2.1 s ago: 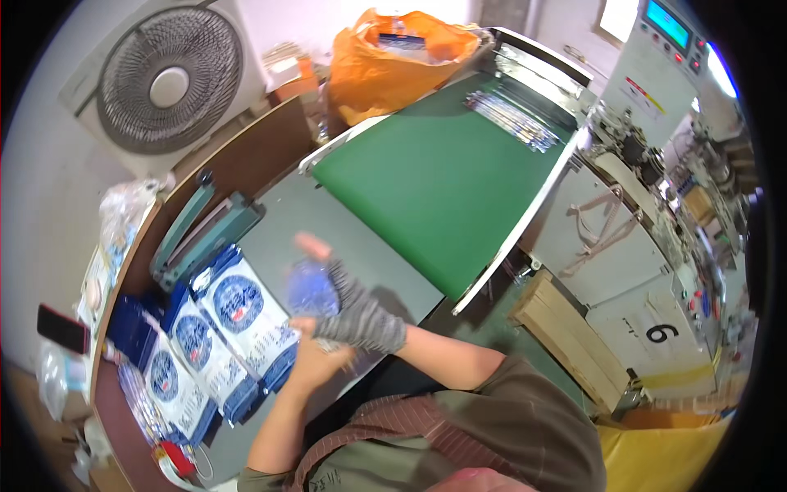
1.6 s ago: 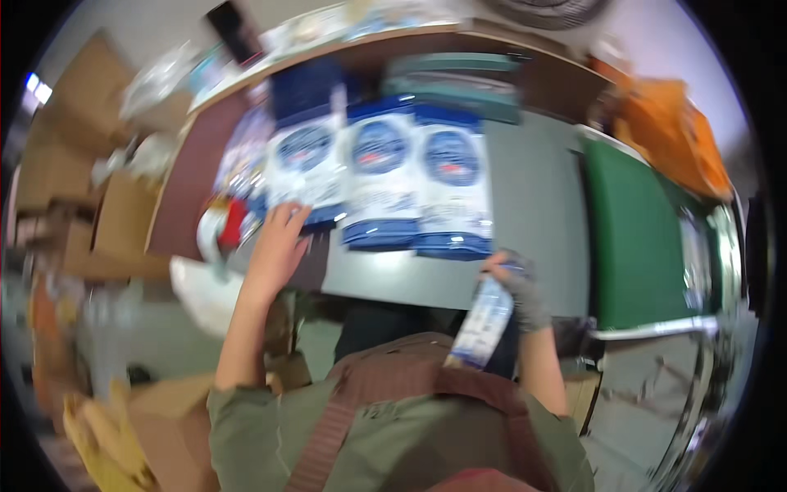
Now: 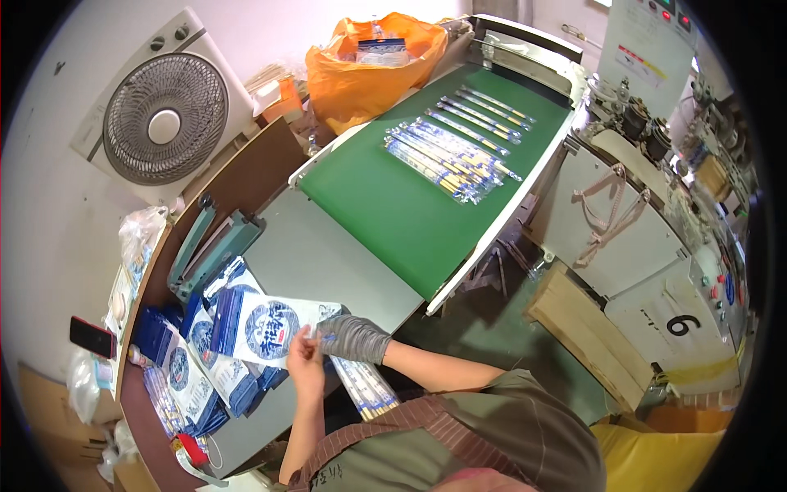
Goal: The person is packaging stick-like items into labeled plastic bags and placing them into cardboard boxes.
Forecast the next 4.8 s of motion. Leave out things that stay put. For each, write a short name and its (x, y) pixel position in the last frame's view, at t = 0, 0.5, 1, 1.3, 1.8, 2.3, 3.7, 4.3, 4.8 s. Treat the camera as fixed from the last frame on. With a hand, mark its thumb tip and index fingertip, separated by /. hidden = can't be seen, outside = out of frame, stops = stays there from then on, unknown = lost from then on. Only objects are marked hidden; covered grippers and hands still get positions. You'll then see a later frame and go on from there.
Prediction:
bundle of wrapped chopsticks: (362, 383) (380, 418) hidden hidden hidden hidden hidden hidden hidden
blue and white plastic bag: (275, 330) (312, 365) (180, 344) (213, 296) (224, 336) (228, 342) stops
bundle of wrapped chopsticks: (448, 160) (448, 160) (448, 160) (448, 160) (448, 160) (352, 280) (347, 270) (341, 286) (341, 286)
single wrapped chopstick pair: hidden hidden hidden hidden hidden hidden hidden (236, 245) (299, 222)
left hand: (319, 344)/(309, 326) (360, 421)/(362, 409) (156, 338)/(143, 326) (157, 318)/(148, 327) (236, 384)/(233, 376) (318, 273)/(313, 265) (334, 301)/(315, 275) (251, 260)/(249, 254) (303, 252)/(329, 261)
right hand: (318, 345)/(325, 339) (390, 413)/(390, 398) (182, 312)/(176, 296) (148, 255)/(140, 243) (407, 139)/(408, 123) (344, 283)/(344, 246) (277, 224)/(287, 215) (219, 209)/(226, 207) (303, 169)/(297, 168)

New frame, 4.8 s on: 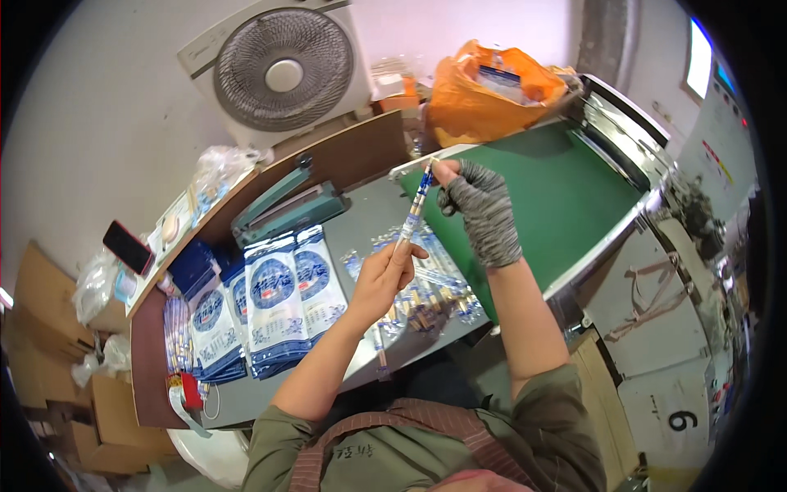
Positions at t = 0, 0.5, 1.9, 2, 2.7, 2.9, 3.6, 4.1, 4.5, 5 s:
bundle of wrapped chopsticks: (418, 289) (418, 289) (418, 289) (418, 289) (400, 298) (381, 259) (392, 356) (360, 394) (362, 390) (393, 391)
single wrapped chopstick pair: (414, 214) (430, 157) (177, 320) (175, 322) hidden hidden hidden hidden hidden hidden
blue and white plastic bag: (214, 322) (214, 322) (214, 322) (214, 322) (214, 322) (214, 322) (214, 322) (214, 322) (215, 326) (316, 318)
left hand: (406, 243)/(422, 259) (410, 177)/(410, 177) (187, 328)/(186, 324) (185, 331)/(185, 329) (387, 262)/(383, 266) (391, 254)/(357, 236) (399, 377)/(411, 358) (224, 368)/(222, 357) (215, 344)/(212, 339) (366, 331)/(367, 326)
right hand: (442, 168)/(432, 165) (722, 321)/(727, 320) (416, 277)/(428, 252) (421, 280)/(433, 257) (387, 271)/(390, 264) (366, 260)/(368, 248) (356, 336)/(356, 293) (323, 351)/(331, 355) (331, 345)/(335, 349) (376, 351)/(377, 347)

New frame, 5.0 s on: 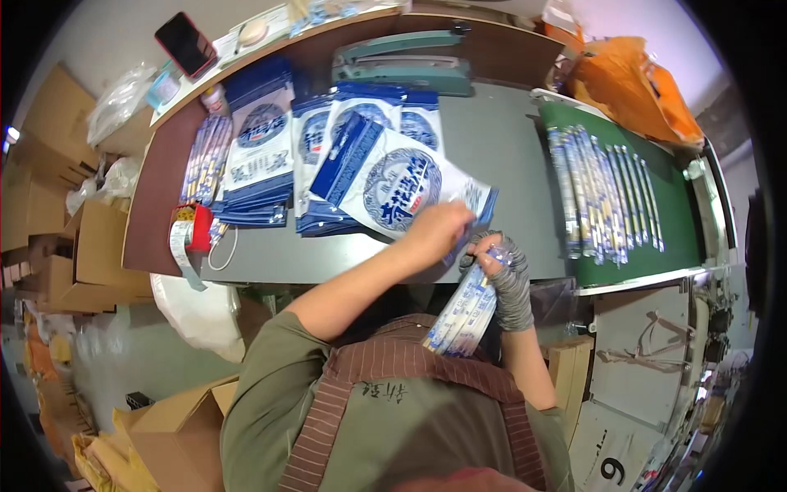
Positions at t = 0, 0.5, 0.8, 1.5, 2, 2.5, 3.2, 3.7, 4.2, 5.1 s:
bundle of wrapped chopsticks: (467, 305) (480, 311) (457, 300) (444, 305) hidden hidden hidden hidden hidden hidden
blue and white plastic bag: (401, 188) (448, 174) (446, 183) (467, 214) (587, 246) (354, 93) (370, 146) (389, 165) (261, 333) (296, 471)
left hand: (456, 227)/(460, 222) (462, 250)/(471, 242) (446, 248)/(456, 232) (428, 282)/(443, 255) (490, 215)/(553, 187) (301, 136)/(326, 111) (347, 228)/(351, 195) (335, 161)/(337, 149) (275, 455)/(190, 432) (288, 484)/(297, 485)
right hand: (483, 255)/(478, 251) (503, 265)/(502, 257) (465, 247)/(460, 245) (468, 294)/(486, 261) (626, 282)/(617, 204) (430, 139)/(408, 114) (442, 191)/(445, 171) (463, 183)/(417, 198) (257, 329)/(255, 321) (255, 367)/(248, 350)

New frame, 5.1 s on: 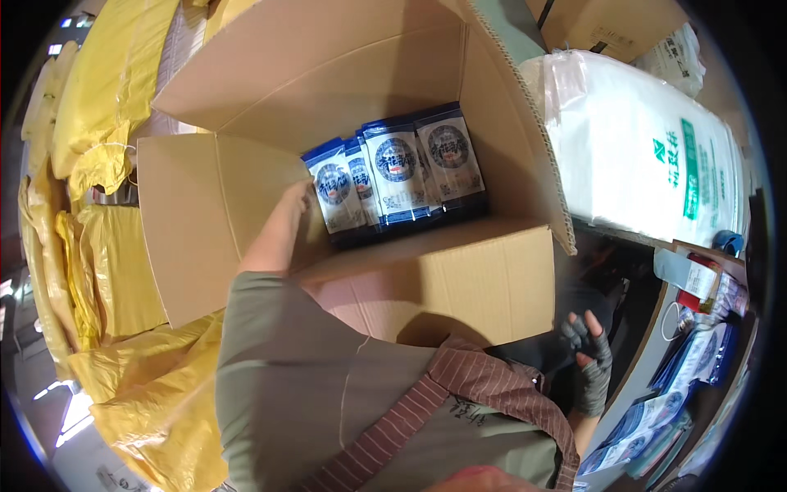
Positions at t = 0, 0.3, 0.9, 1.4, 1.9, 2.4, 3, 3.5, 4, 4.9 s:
bundle of wrapped chopsticks: hidden hidden outside outside outside outside outside outside outside (545, 481)
blue and white plastic bag: (700, 369) (700, 369) (700, 369) (700, 369) (700, 369) (700, 369) (700, 369) (695, 370) (689, 373) (613, 450)
left hand: (314, 178)/(310, 183) (446, 141)/(419, 91) outside outside/(577, 481) outside outside (666, 388)/(676, 392) (671, 357)/(677, 365) (675, 375)/(676, 370) (558, 464)/(562, 471)
right hand: (581, 355)/(588, 311) (563, 426)/(562, 416) outside (577, 491)/(576, 480) outside outside (592, 472)/(586, 469) (588, 481)/(582, 477) outside/(575, 487) (545, 463)/(555, 448)

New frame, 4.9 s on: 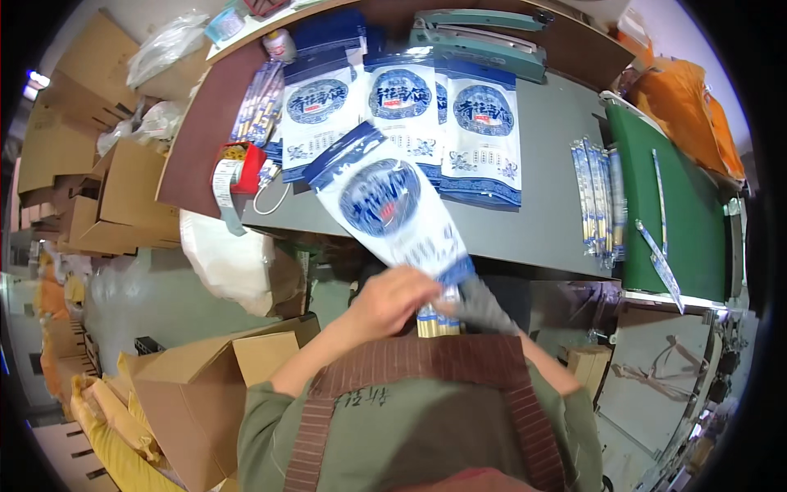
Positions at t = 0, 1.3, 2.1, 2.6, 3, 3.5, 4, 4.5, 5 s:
blue and white plastic bag: (393, 212) (434, 99) (428, 104) stops
bundle of wrapped chopsticks: (599, 203) (601, 199) (562, 172) (615, 142) (526, 263) (474, 259) (489, 256) (544, 292) (553, 299)
blue and white plastic bag: (317, 117) (317, 117) (317, 117) (317, 117) (317, 117) (313, 114) (317, 99) (555, 156) (578, 185)
left hand: (427, 292)/(433, 285) (436, 157)/(453, 140) (573, 147)/(552, 141) (610, 200)/(590, 111) (535, 300)/(538, 290) (304, 170)/(310, 158) (296, 131)/(286, 127) (516, 222)/(524, 212) (530, 242)/(539, 241)
right hand: (434, 307)/(434, 283) (605, 273)/(611, 246) (575, 161)/(590, 167) (601, 150)/(624, 114) (525, 227)/(546, 179) (484, 212)/(477, 214) (492, 212)/(485, 213) (552, 243)/(545, 239) (564, 248)/(556, 244)

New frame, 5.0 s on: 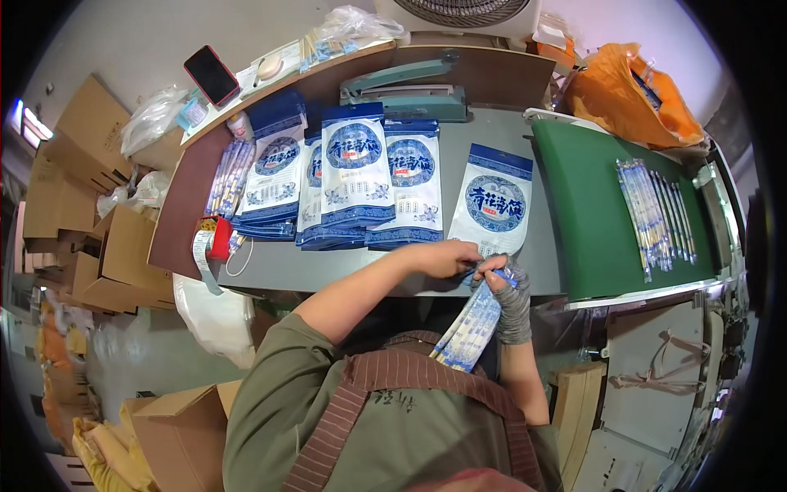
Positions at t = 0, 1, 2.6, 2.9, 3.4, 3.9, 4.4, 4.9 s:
blue and white plastic bag: (492, 209) (483, 203) (356, 157) (361, 155) (326, 272) (195, 462) (285, 445) (258, 465)
left hand: (470, 274)/(480, 271) (468, 262)/(482, 244) (342, 228)/(348, 211) (342, 212)/(347, 198) (351, 377)/(334, 355) (207, 466)/(211, 452) (288, 453)/(292, 454) (211, 475)/(210, 478)
right hand: (488, 273)/(483, 271) (481, 262)/(475, 263) (391, 221)/(380, 206) (396, 219)/(390, 196) (353, 252)/(347, 264) (198, 444)/(173, 417) (208, 324)/(204, 291) (423, 178)/(431, 158)

